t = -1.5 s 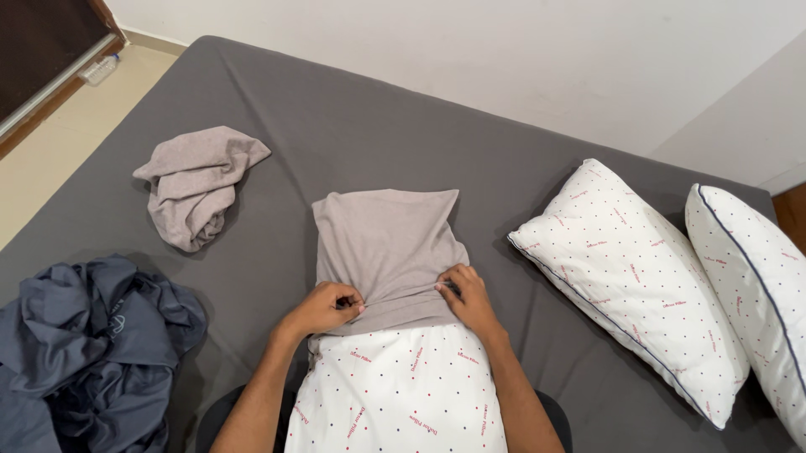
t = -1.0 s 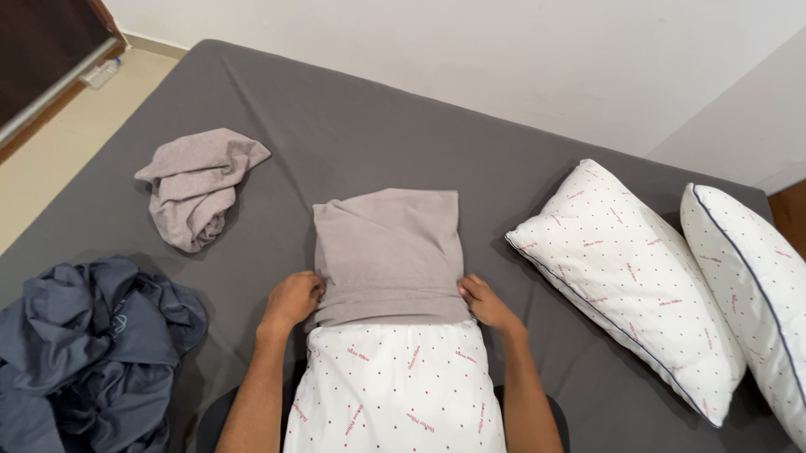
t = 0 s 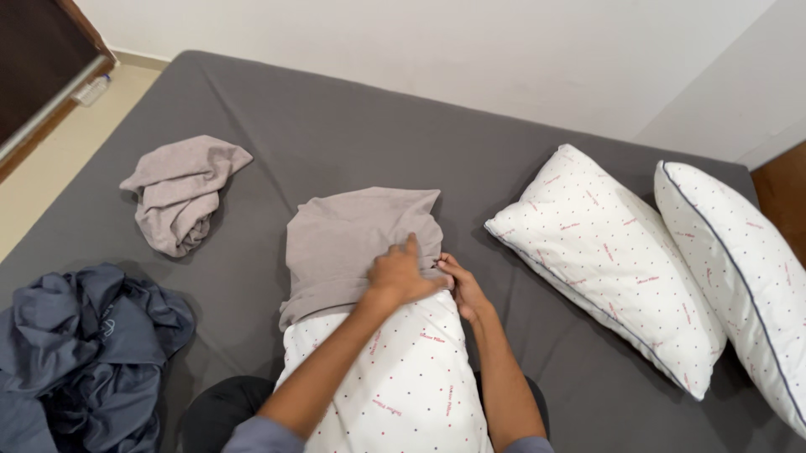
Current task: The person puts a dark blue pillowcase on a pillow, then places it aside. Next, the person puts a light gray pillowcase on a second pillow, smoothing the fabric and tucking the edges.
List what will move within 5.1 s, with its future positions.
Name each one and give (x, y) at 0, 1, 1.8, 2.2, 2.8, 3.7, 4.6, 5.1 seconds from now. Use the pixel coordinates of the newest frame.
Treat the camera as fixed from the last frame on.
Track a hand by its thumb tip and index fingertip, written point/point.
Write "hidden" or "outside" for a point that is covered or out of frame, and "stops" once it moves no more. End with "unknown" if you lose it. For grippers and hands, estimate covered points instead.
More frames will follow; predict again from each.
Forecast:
light gray pillowcase: (359, 249) (365, 153) (371, 232) (374, 243) (364, 239) stops
white dotted pillow: (384, 365) (370, 311) (395, 348) (396, 355) (386, 346) stops
left hand: (441, 282)/(405, 231) (294, 222)/(292, 223) (345, 281)/(347, 270) (313, 303)/(305, 273) (335, 275)/(336, 275) (343, 277)/(338, 262) (319, 275)/(310, 285) (337, 276)/(334, 272)
right hand: (443, 264)/(436, 258) (466, 264)/(445, 257) (426, 272)/(431, 253) (458, 295)/(458, 265) (418, 264)/(418, 265) (408, 262)/(409, 253) (430, 254)/(437, 256) (406, 263)/(409, 251)

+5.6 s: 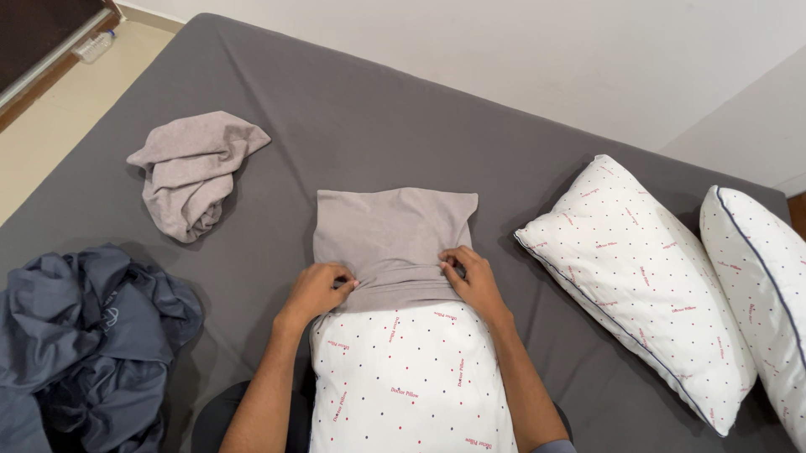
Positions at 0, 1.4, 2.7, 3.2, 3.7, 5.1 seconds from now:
left hand: (357, 282)/(350, 281) (329, 287)/(328, 275) (371, 281)/(360, 294) (364, 275)/(348, 284) (351, 295)/(343, 268) (408, 277)/(400, 251)
right hand: (441, 267)/(441, 257) (429, 270)/(435, 269) (468, 265)/(484, 285) (463, 265)/(471, 269) (425, 289)/(426, 277) (468, 277)/(481, 271)

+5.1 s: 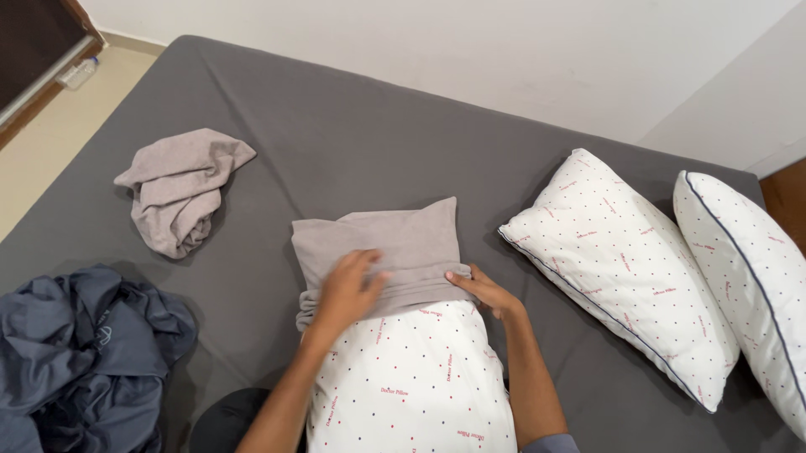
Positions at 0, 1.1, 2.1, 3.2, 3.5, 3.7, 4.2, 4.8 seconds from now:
light gray pillowcase: (384, 255) (370, 182) (382, 251) (382, 255) (385, 257) (383, 256) (378, 254) (384, 260)
white dotted pillow: (403, 361) (390, 332) (396, 364) (396, 364) (400, 366) (397, 365) (397, 369) (395, 372)
left hand: (389, 277)/(380, 254) (352, 230)/(341, 211) (349, 295)/(356, 276) (321, 315)/(315, 291) (314, 328)/(301, 305) (310, 323)/(302, 291) (374, 309)/(372, 291) (361, 291)/(351, 276)
right hand: (450, 275)/(465, 269) (452, 284)/(418, 282) (446, 294)/(438, 269) (468, 292)/(472, 265) (472, 305)/(483, 286) (476, 308)/(490, 278) (423, 287)/(424, 279) (421, 280)/(420, 278)

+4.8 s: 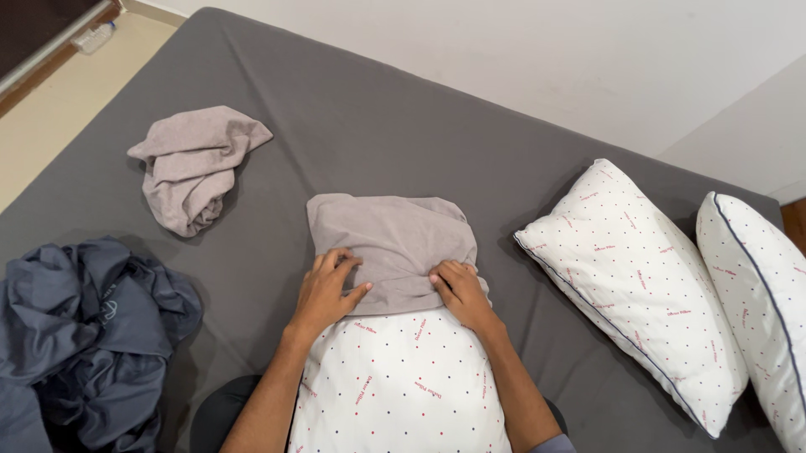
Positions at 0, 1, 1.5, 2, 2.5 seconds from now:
left hand: (370, 283)/(360, 267) (356, 281)/(349, 276) (335, 265)/(322, 271) (380, 282)/(366, 263) (380, 279)/(364, 286)
right hand: (430, 276)/(429, 274) (428, 267)/(430, 269) (429, 266)/(434, 269) (443, 265)/(452, 272) (463, 268)/(475, 282)

